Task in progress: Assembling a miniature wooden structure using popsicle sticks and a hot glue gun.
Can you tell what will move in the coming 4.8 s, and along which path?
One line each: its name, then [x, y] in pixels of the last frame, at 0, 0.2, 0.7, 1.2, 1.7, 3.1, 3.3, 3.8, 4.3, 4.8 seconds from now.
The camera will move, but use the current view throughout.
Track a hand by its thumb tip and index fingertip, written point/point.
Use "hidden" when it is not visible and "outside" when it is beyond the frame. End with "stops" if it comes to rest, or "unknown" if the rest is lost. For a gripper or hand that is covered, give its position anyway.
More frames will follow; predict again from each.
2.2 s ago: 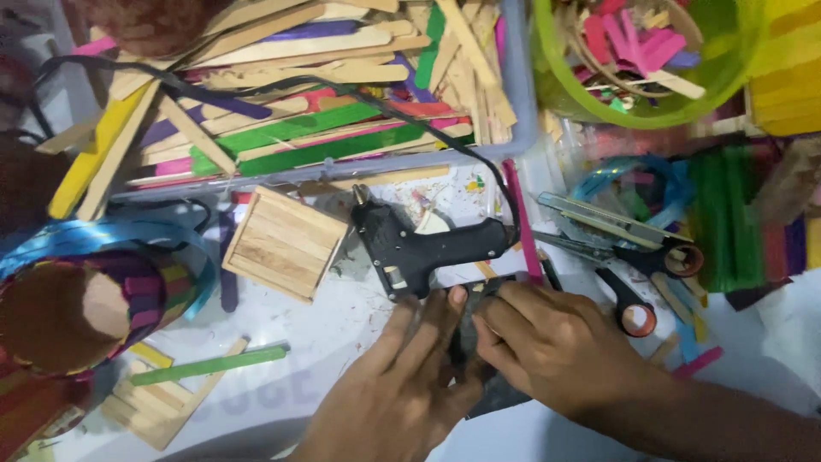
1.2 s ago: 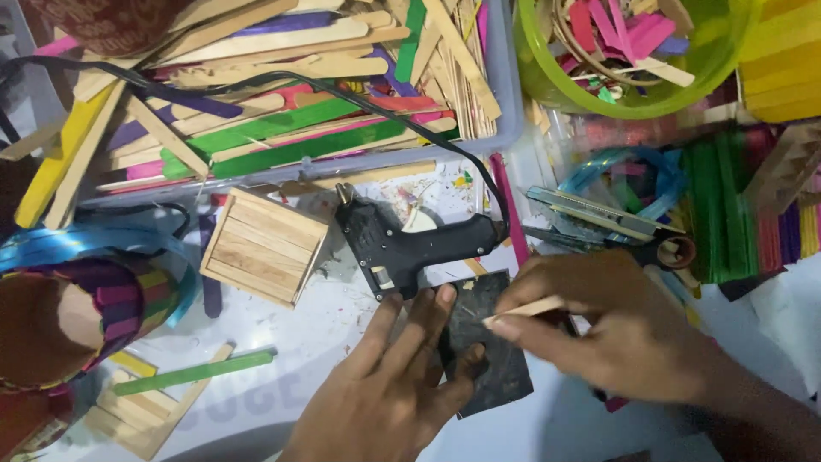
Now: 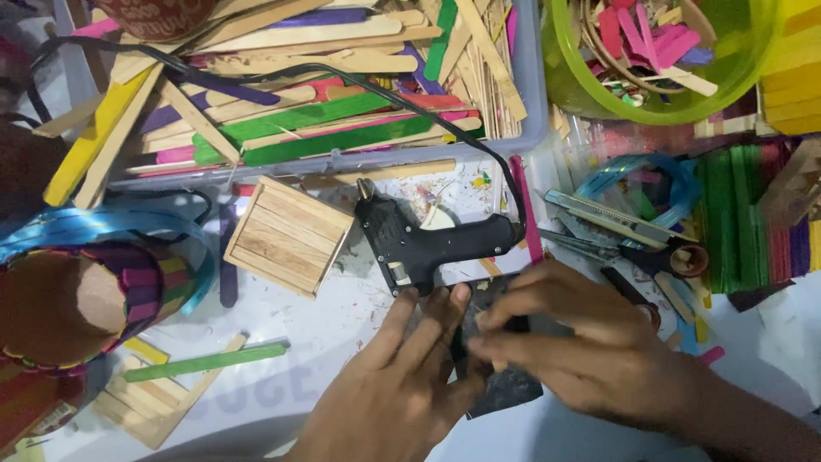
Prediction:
miniature popsicle-stick table: [289, 236] [289, 236] [289, 236] [289, 236] [289, 236] [381, 318] [503, 321] [520, 337] [501, 341] [499, 345]
short plain wooden stick piece: [506, 323] [501, 325] [488, 330] [482, 315] [487, 316] [561, 325] [594, 318] [601, 331] [574, 329] [572, 335]
left hand: [466, 385]/[472, 369] [466, 384]/[472, 367] [469, 373]/[471, 356] [474, 370]/[487, 346] [469, 365]/[479, 353] [371, 419]/[333, 417] [483, 362]/[452, 398] [539, 401]/[598, 274] [516, 394]/[597, 283] [521, 398]/[605, 281]
right hand: [502, 348]/[477, 341] [487, 332]/[472, 314] [472, 314]/[493, 326] [478, 314]/[502, 328] [483, 312]/[498, 325] [565, 334]/[573, 269] [626, 305]/[612, 288] [596, 334]/[623, 266] [571, 339]/[608, 283] [563, 346]/[616, 278]

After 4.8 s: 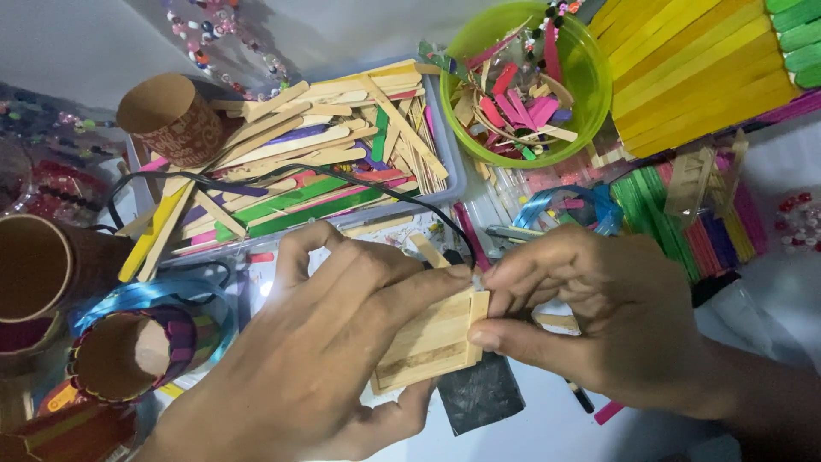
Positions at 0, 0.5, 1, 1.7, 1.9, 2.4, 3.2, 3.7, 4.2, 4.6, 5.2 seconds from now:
miniature popsicle-stick table: [423, 336] [422, 340] [420, 349] [417, 369] [418, 369] [412, 367] [413, 374] [415, 369] [415, 369] [411, 354] [362, 284]
short plain wooden stick piece: [477, 323] [477, 330] [486, 334] [488, 358] [488, 357] [478, 354] [488, 368] [490, 363] [490, 369] [573, 375] [445, 352]
left hand: [434, 368]/[459, 273] [436, 374]/[462, 282] [442, 365]/[472, 340] [445, 391]/[470, 357] [447, 395]/[470, 355] [435, 399]/[464, 361] [437, 443]/[464, 345] [448, 440]/[444, 310] [448, 418]/[458, 315] [441, 407]/[445, 301] [372, 330]/[376, 231]
right hand: [477, 334]/[496, 277] [476, 336]/[494, 296] [483, 344]/[498, 295] [484, 370]/[498, 325] [485, 377]/[498, 327] [483, 370]/[495, 317] [488, 390]/[478, 385] [483, 384]/[481, 395] [480, 397]/[486, 403] [562, 416]/[573, 376] [454, 327]/[442, 328]

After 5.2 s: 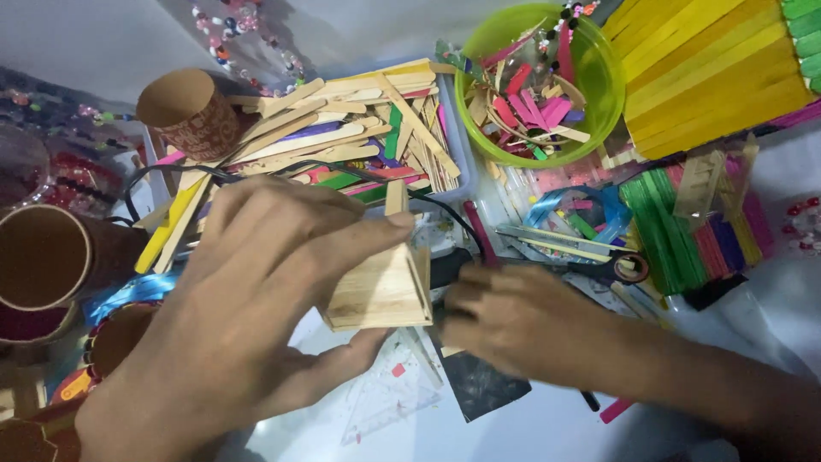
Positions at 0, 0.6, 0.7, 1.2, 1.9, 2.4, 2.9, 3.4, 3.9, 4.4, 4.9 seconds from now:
miniature popsicle-stick table: [376, 280] [293, 235] [292, 231] [381, 319] [390, 337] [391, 339] [389, 339] [388, 343] [384, 342] [387, 347] [381, 345]
black hot glue gun: [443, 273] [431, 330] [473, 319] [600, 330] [605, 333] [606, 332] [602, 333] [606, 335] [602, 348] [603, 337] [595, 354]
left hand: [389, 323]/[396, 226] [333, 288]/[259, 149] [336, 288]/[261, 148] [420, 362]/[408, 246] [413, 382]/[430, 268] [413, 382]/[429, 265] [412, 379]/[428, 266] [408, 383]/[429, 270] [406, 384]/[423, 266] [412, 382]/[430, 273] [404, 385]/[425, 270]
right hand: [462, 324]/[450, 325] [457, 351]/[435, 283] [488, 354]/[474, 267] [579, 388]/[549, 295] [611, 380]/[568, 338] [619, 380]/[581, 340] [615, 384]/[578, 341] [616, 384]/[580, 342] [624, 412]/[601, 380] [625, 394]/[584, 354] [573, 435]/[562, 361]

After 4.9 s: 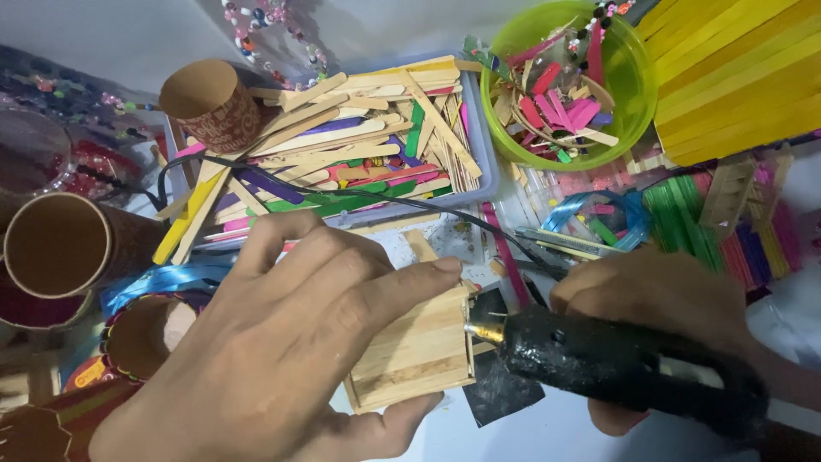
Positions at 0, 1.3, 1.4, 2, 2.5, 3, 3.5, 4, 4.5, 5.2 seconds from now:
miniature popsicle-stick table: [405, 345] [385, 342] [385, 343] [388, 347] [385, 344] [391, 349] [386, 347] [387, 348] [388, 350] [404, 360]
black hot glue gun: [625, 363] [601, 395] [603, 395] [605, 393] [602, 399] [609, 390] [602, 398] [602, 401] [605, 396] [623, 372]
left hand: [428, 387]/[452, 270] [410, 386]/[432, 262] [411, 383]/[431, 262] [410, 390]/[435, 268] [404, 394]/[430, 264] [414, 392]/[436, 268] [407, 393]/[432, 267] [414, 389]/[434, 268] [414, 392]/[435, 269] [422, 394]/[460, 282]
right hand: [595, 444]/[580, 367] [568, 409]/[597, 370] [567, 435]/[602, 372] [575, 447]/[608, 373] [575, 426]/[610, 374] [572, 449]/[594, 375] [564, 434]/[613, 378] [582, 367]/[564, 364] [576, 399]/[613, 371] [604, 446]/[599, 371]

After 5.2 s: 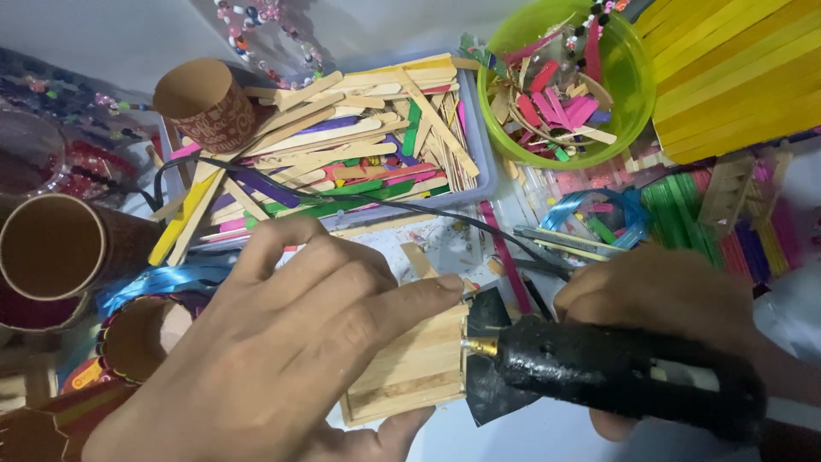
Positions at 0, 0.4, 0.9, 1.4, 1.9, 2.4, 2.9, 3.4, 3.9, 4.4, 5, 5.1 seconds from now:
miniature popsicle-stick table: [402, 362] [407, 364] [98, 258] [370, 307] [387, 326] [431, 330] [444, 344] stops
short plain wooden stick piece: [478, 347] [478, 347] [478, 347] [478, 347] [483, 378] [519, 349] [510, 348] [505, 346] [507, 343] [504, 345] [509, 341] [510, 342]
black hot glue gun: [622, 372] [666, 360] [511, 301] [488, 267] [509, 264] stops
left hand: [420, 396]/[458, 283] [425, 400]/[462, 288] [366, 358]/[391, 229] [398, 362]/[400, 236] [416, 369]/[416, 254] [453, 359]/[471, 271] [486, 382]/[483, 284] [486, 381]/[487, 278] [486, 388]/[488, 282] [487, 387]/[489, 289] [489, 369]/[501, 340] [488, 369]/[498, 347]
right hand: [603, 446]/[599, 370] [611, 400]/[568, 358] [516, 337]/[499, 268] [505, 315]/[470, 298] [492, 376]/[497, 373] [519, 352]/[520, 320] [516, 356]/[527, 314] [511, 357]/[527, 321] [512, 357]/[523, 322] [506, 361]/[517, 326] [510, 366]/[522, 322] [509, 372]/[520, 326]

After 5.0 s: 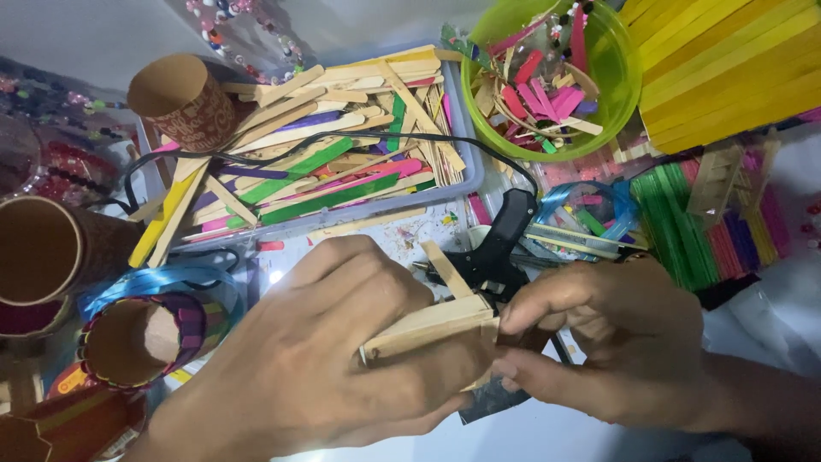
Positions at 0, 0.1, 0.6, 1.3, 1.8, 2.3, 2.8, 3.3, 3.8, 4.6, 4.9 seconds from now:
miniature popsicle-stick table: [430, 344] [430, 344] [435, 359] [434, 357] [429, 353] [430, 348] [421, 373] [435, 341] [441, 343] [444, 354] [445, 357]
short plain wooden stick piece: [489, 341] [490, 342] [496, 349] [496, 348] [491, 353] [488, 339] [488, 387] [496, 353] [484, 341] [479, 350] [478, 353]
left hand: [473, 368]/[484, 339] [472, 369]/[481, 346] [486, 375]/[486, 356] [482, 387]/[490, 352] [481, 390]/[482, 349] [475, 383]/[475, 334] [456, 454]/[470, 358] [451, 389]/[461, 292] [448, 370]/[475, 314] [459, 370]/[476, 330] [459, 377]/[471, 335]
right hand: [496, 364]/[507, 319] [495, 369]/[506, 324] [504, 382]/[511, 335] [487, 391]/[494, 327] [489, 400]/[487, 322] [480, 384]/[483, 313] [488, 404]/[498, 341] [488, 363]/[492, 323] [478, 354]/[481, 313] [479, 365]/[477, 328] [479, 371]/[478, 327]

